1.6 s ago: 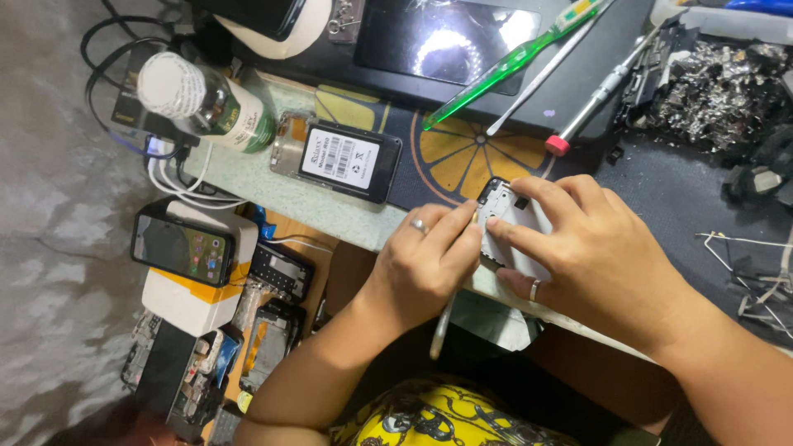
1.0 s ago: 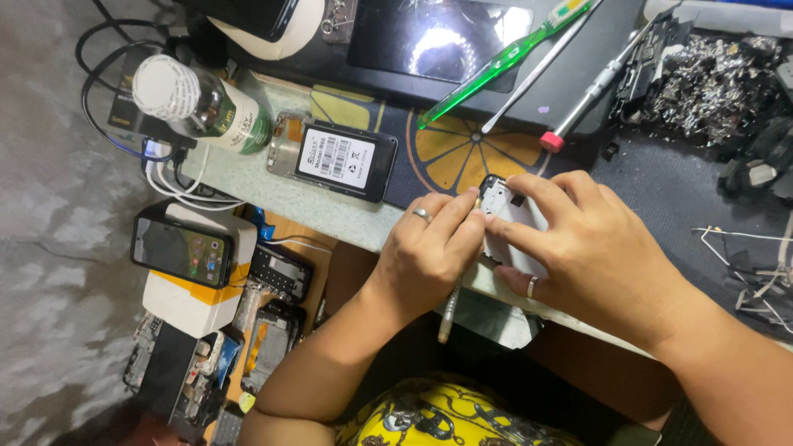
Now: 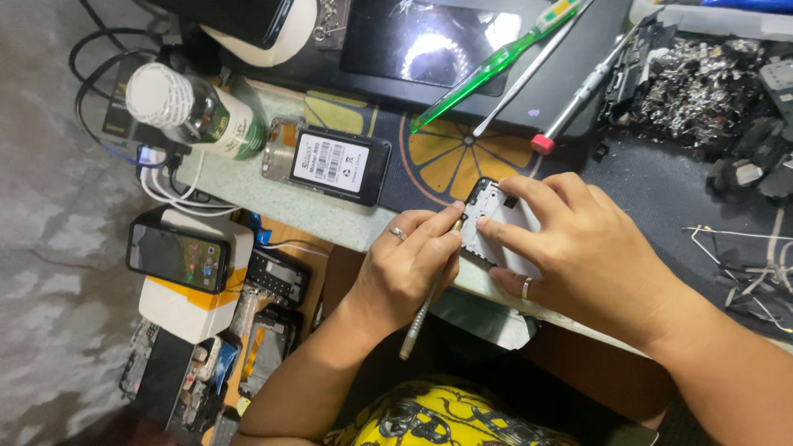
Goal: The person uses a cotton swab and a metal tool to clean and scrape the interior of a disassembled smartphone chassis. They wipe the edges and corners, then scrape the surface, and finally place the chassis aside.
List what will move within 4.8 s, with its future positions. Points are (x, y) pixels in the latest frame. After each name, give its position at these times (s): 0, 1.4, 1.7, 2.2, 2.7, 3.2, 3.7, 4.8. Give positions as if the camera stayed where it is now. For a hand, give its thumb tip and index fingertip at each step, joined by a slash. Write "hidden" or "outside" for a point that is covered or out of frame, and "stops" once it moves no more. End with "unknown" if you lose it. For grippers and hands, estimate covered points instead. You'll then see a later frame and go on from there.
metal craft knife: (432, 287) (405, 284) (408, 283) (403, 285) (407, 287) (416, 288) (422, 286) (435, 292)
smartphone chassis with silver plate: (537, 254) (562, 250) (562, 250) (562, 250) (562, 250) (548, 255) (545, 257) (551, 258)
right hand: (501, 274)/(486, 229) (492, 235)/(478, 222) (491, 231)/(484, 217) (519, 218)/(518, 212) (514, 313)/(501, 245) (501, 274)/(499, 202) stops

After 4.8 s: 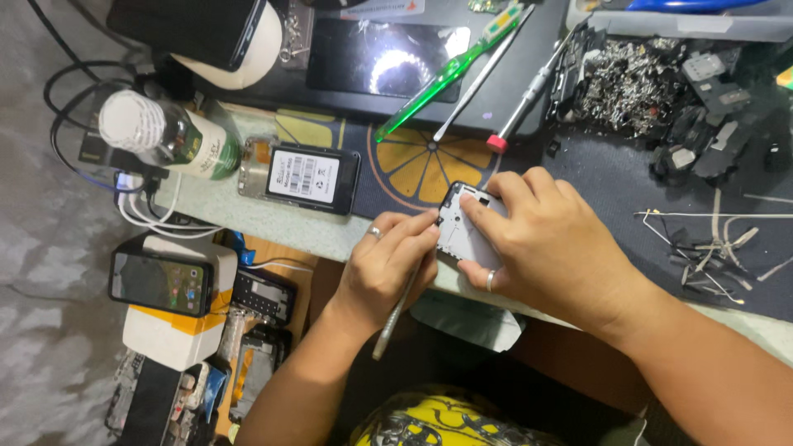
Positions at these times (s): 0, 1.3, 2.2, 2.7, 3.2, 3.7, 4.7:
metal craft knife: (408, 289) (422, 287) (428, 276) (430, 261) (427, 259) (415, 256) (418, 254)
left hand: (432, 245)/(435, 224) (436, 250)/(442, 219) (441, 233)/(446, 205) (443, 226)/(451, 196) (444, 225)/(457, 194) (440, 224)/(439, 211) (445, 223)/(445, 206)

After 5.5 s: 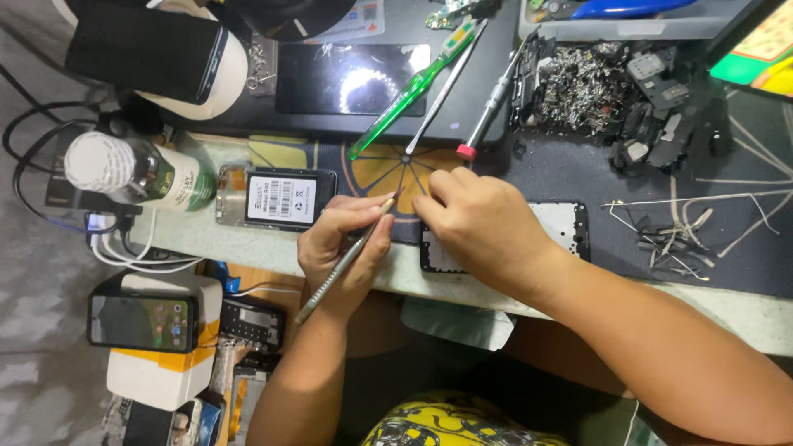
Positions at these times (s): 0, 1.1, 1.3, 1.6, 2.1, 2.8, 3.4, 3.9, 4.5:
metal craft knife: (349, 256) (351, 255) (351, 254) (350, 255) (342, 256) (372, 277) (376, 282) (379, 283) (393, 288)
left hand: (390, 219)/(376, 212) (394, 220)/(379, 212) (394, 222)/(380, 212) (395, 221)/(380, 211) (386, 219)/(371, 210) (404, 240)/(395, 234) (405, 241)/(398, 227) (403, 244)/(399, 230) (411, 246)/(409, 221)
right hand: (441, 221)/(436, 214) (438, 226)/(443, 220) (437, 225)/(443, 220) (436, 224)/(440, 218) (444, 218)/(438, 205) (460, 287)/(445, 211) (474, 282)/(434, 217) (462, 285)/(433, 220) (457, 284)/(436, 215)

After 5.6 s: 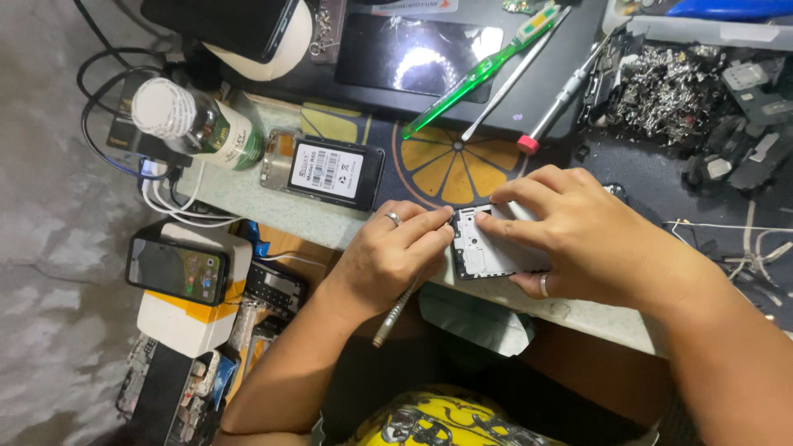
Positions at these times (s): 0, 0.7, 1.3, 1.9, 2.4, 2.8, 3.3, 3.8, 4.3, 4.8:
metal craft knife: (414, 280) (409, 269) (402, 275) (399, 290) (417, 277) (421, 276) (435, 262) (367, 278) (376, 299) (378, 301)
smartphone chassis with silver plate: (539, 232) (542, 231) (536, 232) (525, 227) (526, 230) (526, 231) (524, 231) (497, 238) stops
left hand: (437, 255)/(447, 230) (436, 252)/(453, 230) (432, 258)/(444, 234) (428, 266)/(441, 239) (451, 255)/(460, 233) (451, 259)/(462, 234) (459, 246)/(474, 226) (424, 253)/(422, 239) (415, 268)/(425, 252) (411, 275)/(426, 254)
right hand: (522, 280)/(478, 225) (526, 280)/(479, 226) (526, 282)/(474, 230) (544, 278)/(491, 236) (550, 276)/(498, 232) (551, 278)/(499, 234) (555, 277)/(500, 235) (538, 276)/(481, 253) (542, 265)/(482, 247) (544, 264)/(482, 247)

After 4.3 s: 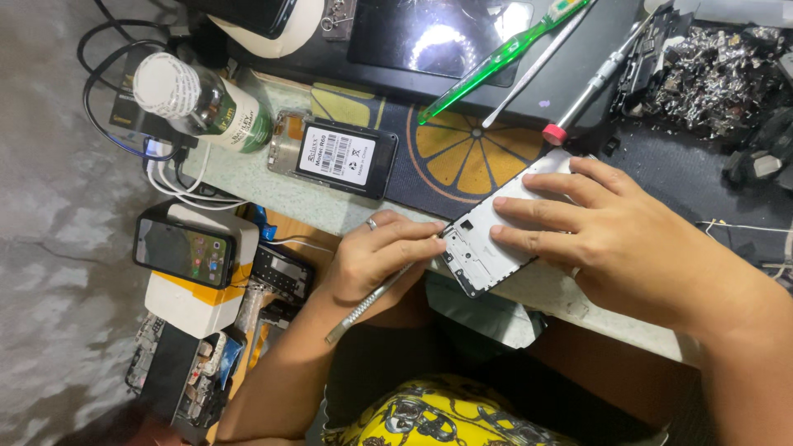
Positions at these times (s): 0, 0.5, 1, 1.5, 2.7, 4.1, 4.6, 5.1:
metal craft knife: (385, 287) (387, 290) (382, 294) (391, 300) (408, 283) (406, 292) stops
left hand: (428, 256)/(439, 240) (423, 263)/(440, 242) (419, 266)/(432, 244) (427, 262)/(438, 239) (448, 250)/(463, 231) (437, 259)/(450, 236) stops

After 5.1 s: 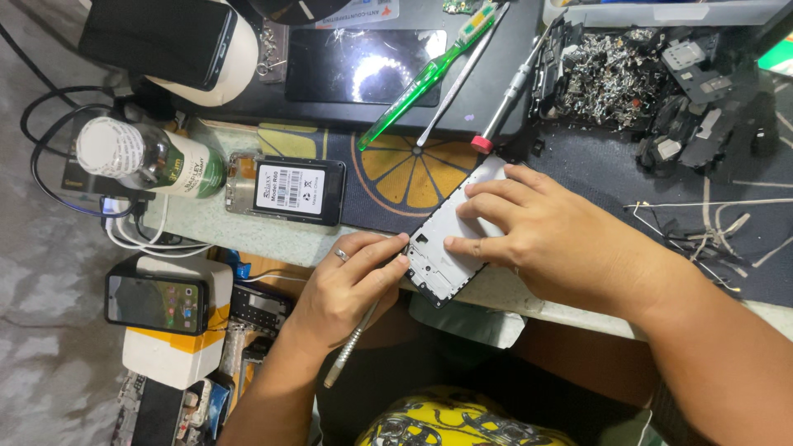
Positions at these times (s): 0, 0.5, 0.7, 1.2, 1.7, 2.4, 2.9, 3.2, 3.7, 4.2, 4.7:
metal craft knife: (367, 316) (369, 315) (365, 315) (358, 312) (361, 310) (376, 304) (390, 284) (379, 288) (374, 287) (367, 284) (364, 287)
left hand: (395, 283)/(405, 258) (401, 268)/(405, 250) (394, 272)/(399, 254) (397, 274)/(400, 258) (396, 275)/(398, 255) (407, 268)/(414, 246) (415, 248)/(423, 228) (417, 251)/(417, 238) (418, 243)/(412, 232) stops
right hand: (509, 257)/(449, 246) (509, 259)/(449, 247) (509, 257)/(450, 247) (518, 254)/(443, 250) (515, 251)/(446, 248) (511, 258)/(452, 248) (508, 257)/(450, 249) (507, 256)/(453, 251) (455, 268)/(434, 208) (457, 270)/(435, 216) (460, 274)/(454, 193)

